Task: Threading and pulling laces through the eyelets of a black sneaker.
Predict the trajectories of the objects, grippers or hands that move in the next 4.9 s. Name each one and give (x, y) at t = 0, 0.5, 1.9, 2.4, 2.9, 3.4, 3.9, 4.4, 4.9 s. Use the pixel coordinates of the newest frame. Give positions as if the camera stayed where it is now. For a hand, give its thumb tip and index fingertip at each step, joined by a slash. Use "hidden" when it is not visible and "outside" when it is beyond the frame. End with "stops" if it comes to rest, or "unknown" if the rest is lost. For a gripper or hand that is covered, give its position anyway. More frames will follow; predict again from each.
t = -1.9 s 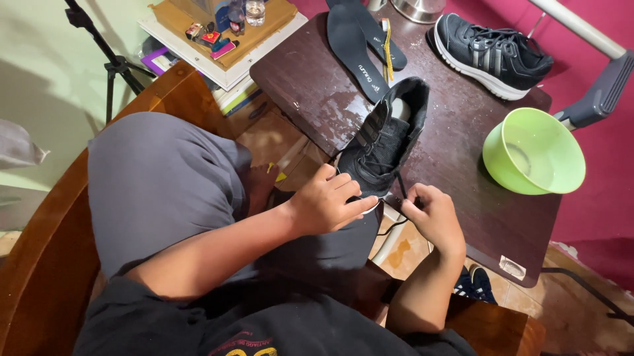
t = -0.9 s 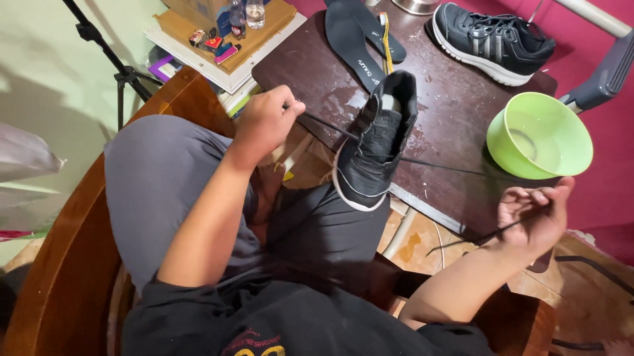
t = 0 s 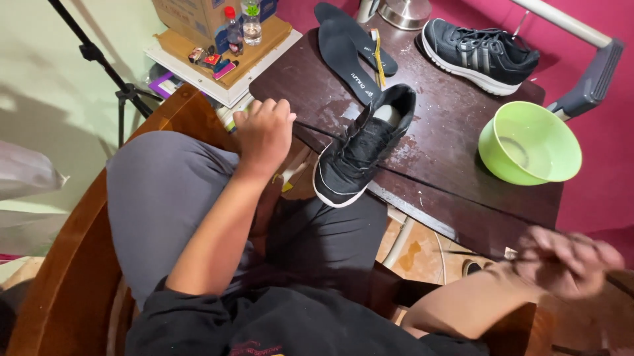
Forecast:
black shoelace: (386, 169) (393, 174) (361, 191) (368, 161) (359, 151) (360, 148) (361, 156) (365, 156) (367, 152)
left hand: (291, 113)/(281, 117) (296, 126)/(290, 122) (356, 206)/(362, 182) (360, 155)/(358, 135) (354, 152)/(354, 142) (357, 145)/(359, 142) (349, 146)/(347, 134) (335, 138)/(332, 125) (350, 147)/(347, 117)
right hand: (587, 261)/(617, 262) outside/(617, 284) (360, 214)/(359, 196) (379, 162)/(378, 159) (364, 154)/(366, 149) (362, 157)/(366, 147) (365, 170)/(376, 146) (382, 187)/(404, 147) (405, 178)/(404, 150)

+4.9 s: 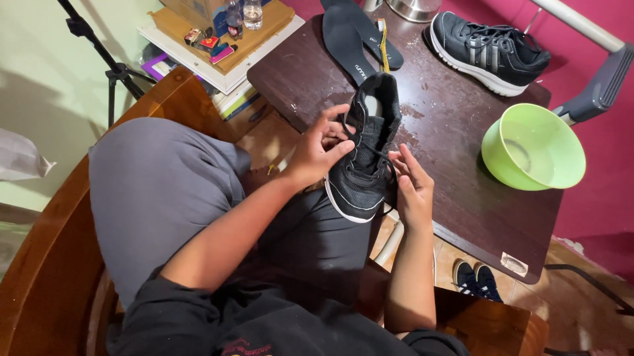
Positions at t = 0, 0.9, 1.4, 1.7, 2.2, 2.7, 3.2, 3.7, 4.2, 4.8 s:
left hand: (348, 143)/(347, 111) (341, 140)/(349, 141) (345, 139)/(350, 127) (335, 139)/(337, 141) (339, 140)/(343, 138) (347, 143)/(344, 144) (345, 146)/(341, 145) (358, 145)/(358, 136) (353, 142)/(353, 139) (350, 141)/(351, 138)
right hand: (404, 178)/(404, 148) (398, 173)/(400, 148) (398, 171)/(399, 147) (399, 172)/(400, 148) (399, 172)/(399, 147) (400, 172)/(399, 148) (401, 172)/(399, 149) (402, 172)/(399, 148) (405, 172)/(401, 149) (433, 175)/(406, 145)

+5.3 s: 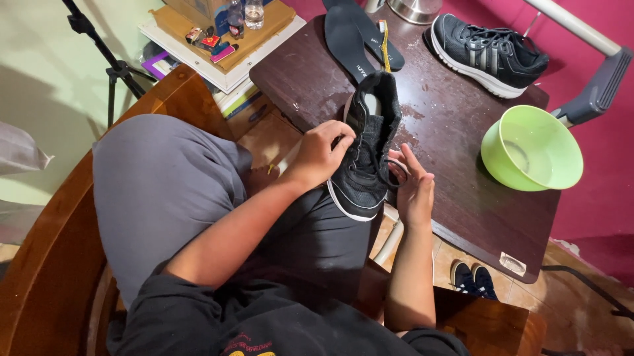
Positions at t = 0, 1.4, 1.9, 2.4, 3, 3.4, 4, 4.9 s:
black shoelace: (366, 155) (367, 153) (366, 152) (365, 152) (362, 158) (366, 178) (367, 179) (377, 206)
left hand: (350, 138)/(353, 137) (349, 140)/(348, 143) (352, 138)/(347, 142) (351, 143)/(342, 129) (344, 168)/(341, 163) (371, 230)/(370, 224) (335, 198)/(337, 194) (380, 217)/(396, 201)
right hand: (436, 175)/(407, 145) (435, 176)/(405, 147) (435, 176)/(404, 147) (420, 172)/(404, 146) (417, 169)/(404, 145) (426, 188)/(414, 177) (564, 339)/(561, 326) (397, 214)/(385, 180)

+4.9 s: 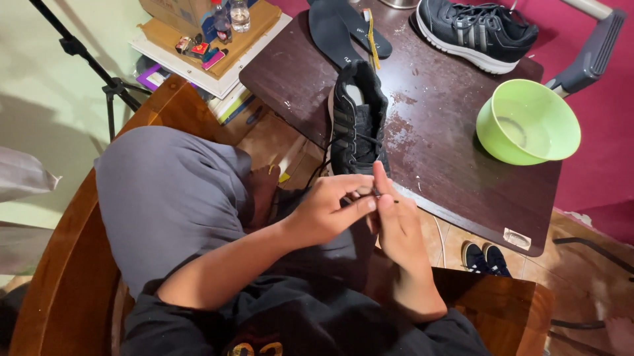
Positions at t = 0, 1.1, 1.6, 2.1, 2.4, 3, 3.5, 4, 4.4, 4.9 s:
black shoelace: (371, 191) (372, 136) (370, 140) (371, 141) (379, 149) (367, 145) (374, 148) (377, 155) (358, 151) (361, 147)
left hand: (375, 201)/(389, 184) (364, 129)/(370, 132) (371, 131)/(365, 127) (368, 141)/(368, 129) (365, 143)/(369, 133) (378, 208)/(390, 178) (368, 197)/(380, 177) (372, 198)/(382, 177) (463, 351)/(498, 349) (373, 306)/(383, 281)
right hand: (392, 197)/(378, 165) (383, 144)/(378, 129) (379, 144)/(381, 131) (379, 143)/(380, 138) (395, 146)/(393, 145) (379, 148)/(383, 138) (401, 167)/(405, 153) (388, 173)/(386, 168) (385, 150)/(389, 137) (389, 148)/(391, 135)

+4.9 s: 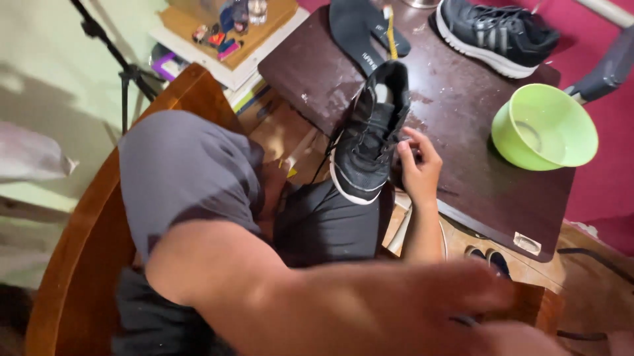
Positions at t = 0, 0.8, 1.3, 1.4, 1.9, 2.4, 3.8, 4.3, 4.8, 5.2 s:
black shoelace: (376, 141) (402, 150) (394, 153) (399, 154) (416, 162) (402, 163) hidden (385, 114) (368, 123) (365, 122)
left hand: (382, 297)/(394, 273) (366, 194)/(382, 171) (365, 193)/(380, 171) (363, 193)/(380, 171) (362, 189)/(376, 172) (365, 192)/(382, 169) (365, 194)/(381, 169) (377, 122)/(368, 102) (360, 118)/(364, 104) (361, 109)/(365, 104)
right hand: (403, 145)/(405, 132) (439, 181)/(442, 170) (409, 184)/(407, 176) (428, 187)/(427, 178) (464, 196)/(460, 203) (605, 289)/(617, 288) unknown

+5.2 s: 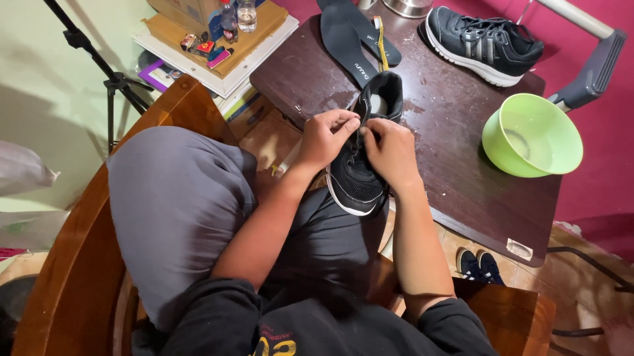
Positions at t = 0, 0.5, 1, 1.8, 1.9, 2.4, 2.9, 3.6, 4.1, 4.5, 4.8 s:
black shoelace: (360, 133) (362, 138) (359, 139) (367, 147) (368, 152) (368, 147) (353, 137) (366, 146) stops
left hand: (355, 120)/(358, 115) (360, 121)/(358, 121) (352, 117)/(353, 115) (335, 112)/(334, 96) (339, 119)/(338, 92) (367, 128)/(368, 114) (337, 116)/(337, 117) (362, 122)/(364, 116) (345, 119)/(352, 102) (332, 114)/(333, 112) (350, 119)/(350, 119)
right hand: (365, 132)/(364, 128) (369, 144)/(367, 128) (370, 142)/(366, 122) (417, 142)/(406, 130) (419, 143)/(407, 130) (417, 142)/(405, 129) (413, 143)/(402, 130) (392, 166)/(405, 126) (387, 170)/(386, 136) stops

